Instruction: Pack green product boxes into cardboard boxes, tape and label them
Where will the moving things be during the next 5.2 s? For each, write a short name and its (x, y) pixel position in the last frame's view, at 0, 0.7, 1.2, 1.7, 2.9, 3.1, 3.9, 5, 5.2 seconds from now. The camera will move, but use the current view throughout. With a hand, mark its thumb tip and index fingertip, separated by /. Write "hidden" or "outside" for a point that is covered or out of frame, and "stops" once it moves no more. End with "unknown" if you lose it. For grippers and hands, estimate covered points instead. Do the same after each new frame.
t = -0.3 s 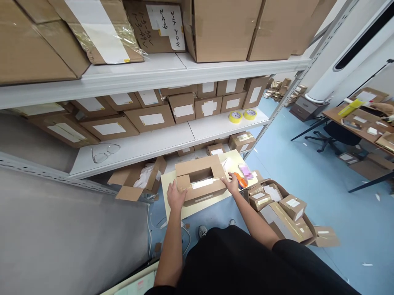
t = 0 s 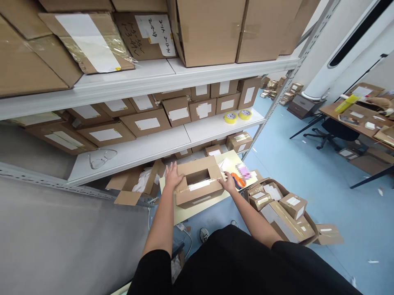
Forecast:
orange and blue tape dispenser: (238, 180) (238, 180) (238, 177) (236, 179) (207, 177) (208, 178) (205, 178) (211, 178) (211, 178)
left hand: (185, 174)/(176, 163) (192, 184)/(180, 178) (192, 182)/(172, 177) (191, 183)/(172, 177) (191, 183)/(174, 180) (186, 176)/(181, 173) (195, 171)/(196, 173) (163, 192)/(165, 192) (166, 193)/(168, 193)
right hand: (219, 179)/(223, 172) (220, 179)/(222, 171) (239, 178)/(240, 173) (234, 181)/(236, 180) (208, 182)/(208, 181) (207, 182)/(207, 181) (204, 182)/(206, 183) (208, 179)/(216, 178) (207, 179)/(215, 178)

